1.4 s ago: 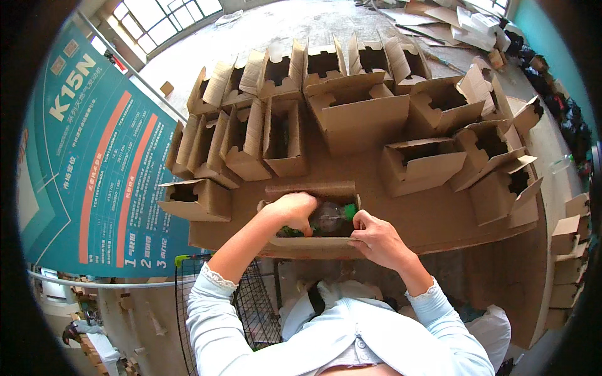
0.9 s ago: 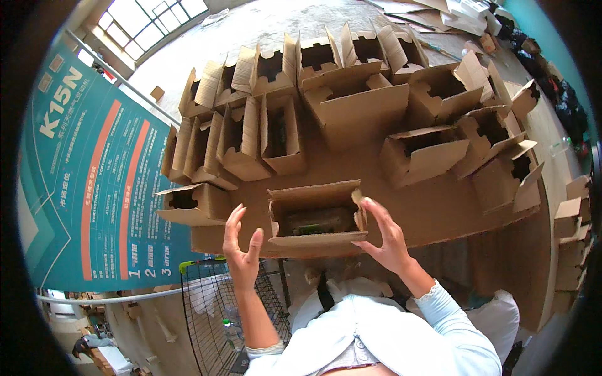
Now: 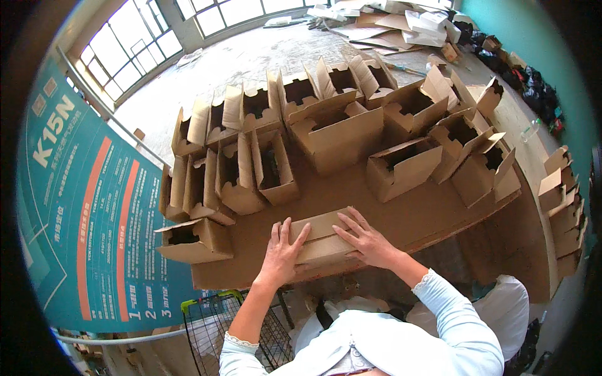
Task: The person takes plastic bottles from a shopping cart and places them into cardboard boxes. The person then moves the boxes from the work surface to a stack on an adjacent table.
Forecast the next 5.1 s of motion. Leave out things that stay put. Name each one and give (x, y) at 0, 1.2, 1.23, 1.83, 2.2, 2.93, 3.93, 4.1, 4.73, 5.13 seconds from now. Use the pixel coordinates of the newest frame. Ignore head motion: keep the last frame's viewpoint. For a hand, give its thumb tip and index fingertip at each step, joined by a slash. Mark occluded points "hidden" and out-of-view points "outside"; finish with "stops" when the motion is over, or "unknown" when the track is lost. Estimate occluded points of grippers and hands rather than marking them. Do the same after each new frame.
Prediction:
brown cardboard box: (322, 241) (343, 177) (340, 177) (336, 184) (338, 176) stops
brown cardboard box: (552, 191) (552, 191) (552, 191) (552, 191) (561, 190) (549, 197) (328, 244) (325, 236) (329, 242) (342, 223)
left hand: (306, 267)/(307, 226) (319, 197)/(324, 170) (319, 196)/(325, 170) (305, 200)/(307, 172) (302, 199)/(291, 179) (286, 194)/(269, 179) (242, 281)/(240, 272) (235, 315)/(231, 307) (268, 375)/outside (284, 366)/(275, 375)
right hand: (350, 252)/(336, 227) outside unknown

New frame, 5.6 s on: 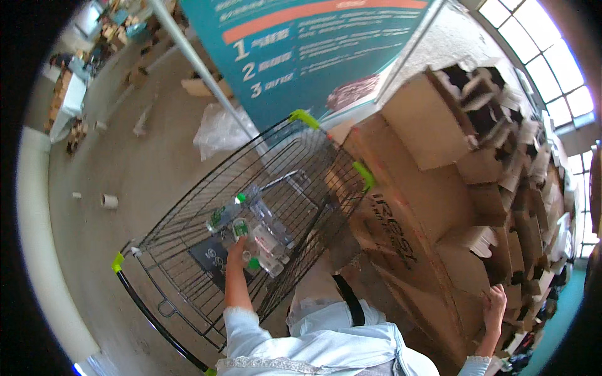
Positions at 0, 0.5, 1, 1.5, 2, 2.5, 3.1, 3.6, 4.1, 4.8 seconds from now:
brown cardboard box: (470, 263) (474, 258) (479, 259) (478, 262) (472, 262) (464, 217) (464, 192) (467, 193) (476, 193) (476, 193)
green-capped plastic bottle: (245, 243) (516, 233) (465, 260) (469, 268) hidden hidden hidden hidden hidden hidden
left hand: (241, 236)/(242, 240) (504, 265)/(518, 201) (455, 268)/(459, 249) (453, 273)/(465, 244) (454, 263)/(482, 244) (438, 209)/(477, 204) (442, 173)/(477, 177) (450, 182)/(482, 176) (460, 328)/(469, 327) (463, 315)/(475, 306)
right hand: (485, 297)/(486, 291) (470, 292)/(470, 287) (467, 288)/(469, 287) (464, 288)/(479, 280) (465, 281)/(487, 266) (455, 241)/(484, 225) (538, 282)/(545, 271) unknown

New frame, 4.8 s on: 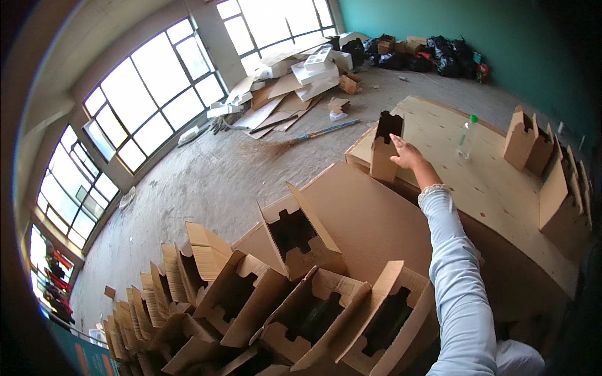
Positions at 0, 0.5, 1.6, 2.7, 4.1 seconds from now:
brown cardboard box: (387, 146) (404, 151) outside outside outside
right hand: (390, 160)/(391, 133) (410, 165)/(415, 160) outside outside outside

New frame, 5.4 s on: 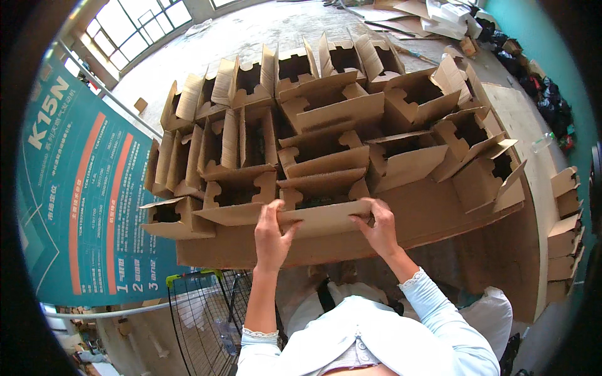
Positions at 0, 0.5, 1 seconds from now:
left hand: (301, 225)/(284, 199) (310, 212)/(315, 184) (315, 234)/(327, 204)
right hand: (354, 223)/(359, 196) (352, 206)/(357, 187) (350, 223)/(360, 197)

